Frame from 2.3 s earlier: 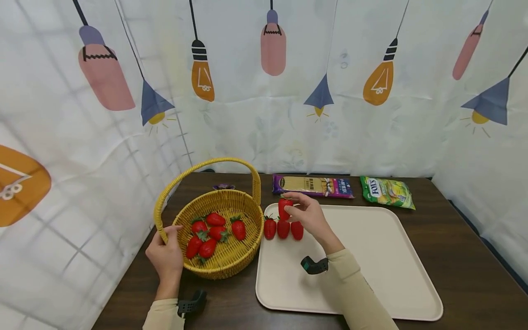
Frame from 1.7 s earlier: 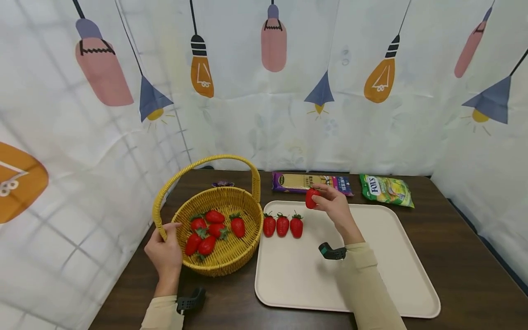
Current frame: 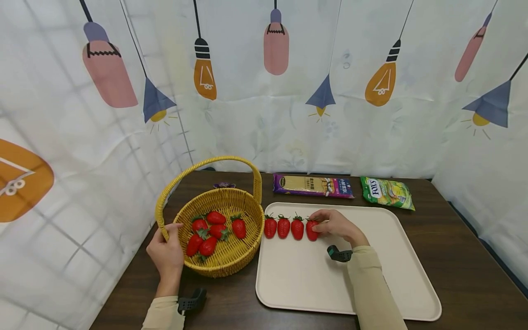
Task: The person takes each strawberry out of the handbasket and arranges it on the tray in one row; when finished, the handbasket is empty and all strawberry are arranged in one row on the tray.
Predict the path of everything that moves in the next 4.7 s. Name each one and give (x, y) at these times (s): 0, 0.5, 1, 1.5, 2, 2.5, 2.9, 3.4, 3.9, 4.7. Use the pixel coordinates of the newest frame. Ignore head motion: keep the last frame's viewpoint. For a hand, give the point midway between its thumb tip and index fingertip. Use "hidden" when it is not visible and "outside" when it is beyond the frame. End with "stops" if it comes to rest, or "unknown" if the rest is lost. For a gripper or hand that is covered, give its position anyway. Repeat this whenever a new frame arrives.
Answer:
red strawberry: (238, 227) (238, 227) (238, 227) (238, 227) (238, 227) (238, 227) (238, 227) (239, 229) (237, 233) (231, 243)
right hand: (304, 226) (302, 226) (304, 222) (307, 212) (289, 204) (246, 215) (228, 214) (220, 216) (218, 226) (217, 240)

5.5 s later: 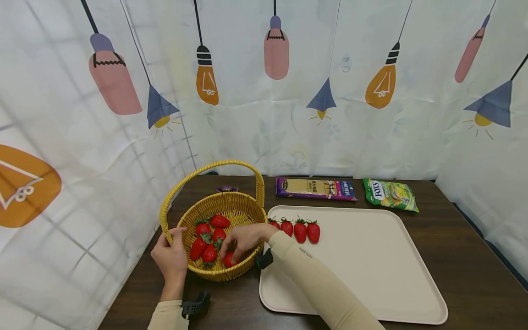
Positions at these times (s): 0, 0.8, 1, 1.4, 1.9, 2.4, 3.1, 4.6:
red strawberry: (229, 259) (224, 250) (226, 246) (248, 238) (275, 239) (299, 224) (328, 220) (327, 233)
right hand: (217, 264) (209, 252) (212, 247) (236, 238) (263, 238) (291, 225) (321, 217) (321, 231)

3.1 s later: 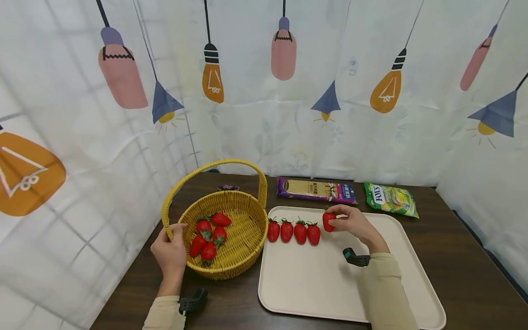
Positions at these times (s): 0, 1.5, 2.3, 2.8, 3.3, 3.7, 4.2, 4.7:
red strawberry: (329, 222) (327, 235) stops
right hand: (322, 219) (321, 232) (330, 219) (318, 205) (265, 212) (225, 226) (202, 237) (194, 244)

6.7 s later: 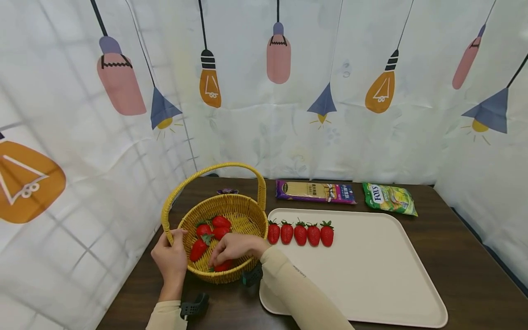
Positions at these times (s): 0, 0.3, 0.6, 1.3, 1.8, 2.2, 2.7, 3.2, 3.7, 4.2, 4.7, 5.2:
red strawberry: (221, 266) (223, 266) (225, 261) (237, 244) (254, 237) (276, 237) (297, 229) (325, 219) (348, 222) (350, 230) (346, 236) (342, 236)
right hand: (202, 268) (203, 271) (206, 266) (219, 247) (240, 237) (262, 238) (289, 228) (317, 215) (340, 219) (342, 228) (338, 234) (336, 234)

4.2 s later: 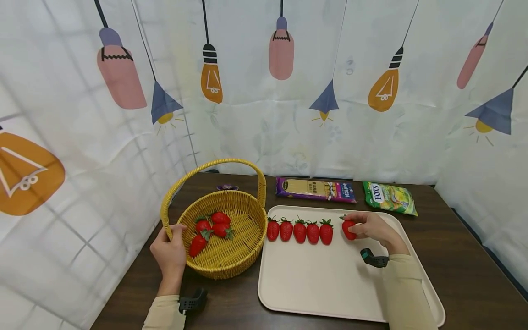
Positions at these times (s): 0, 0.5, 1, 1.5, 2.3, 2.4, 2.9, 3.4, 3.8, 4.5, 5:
red strawberry: (350, 229) (346, 235) (342, 235) stops
right hand: (341, 227) (337, 232) (335, 233) (335, 233) (338, 222) (339, 216) (314, 206) (249, 220) (214, 234) (193, 234) (191, 235)

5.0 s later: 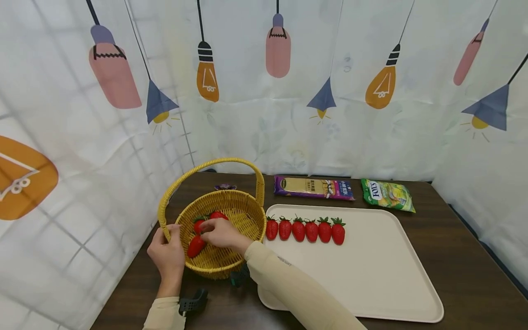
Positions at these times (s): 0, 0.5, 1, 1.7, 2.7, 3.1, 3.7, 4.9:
red strawberry: (196, 246) (193, 250) (197, 258) (199, 260) (217, 240) (239, 239) (276, 235) (341, 218)
right hand: (189, 236) (184, 248) (185, 250) (183, 264) (200, 239) (224, 237) (264, 231) (334, 215)

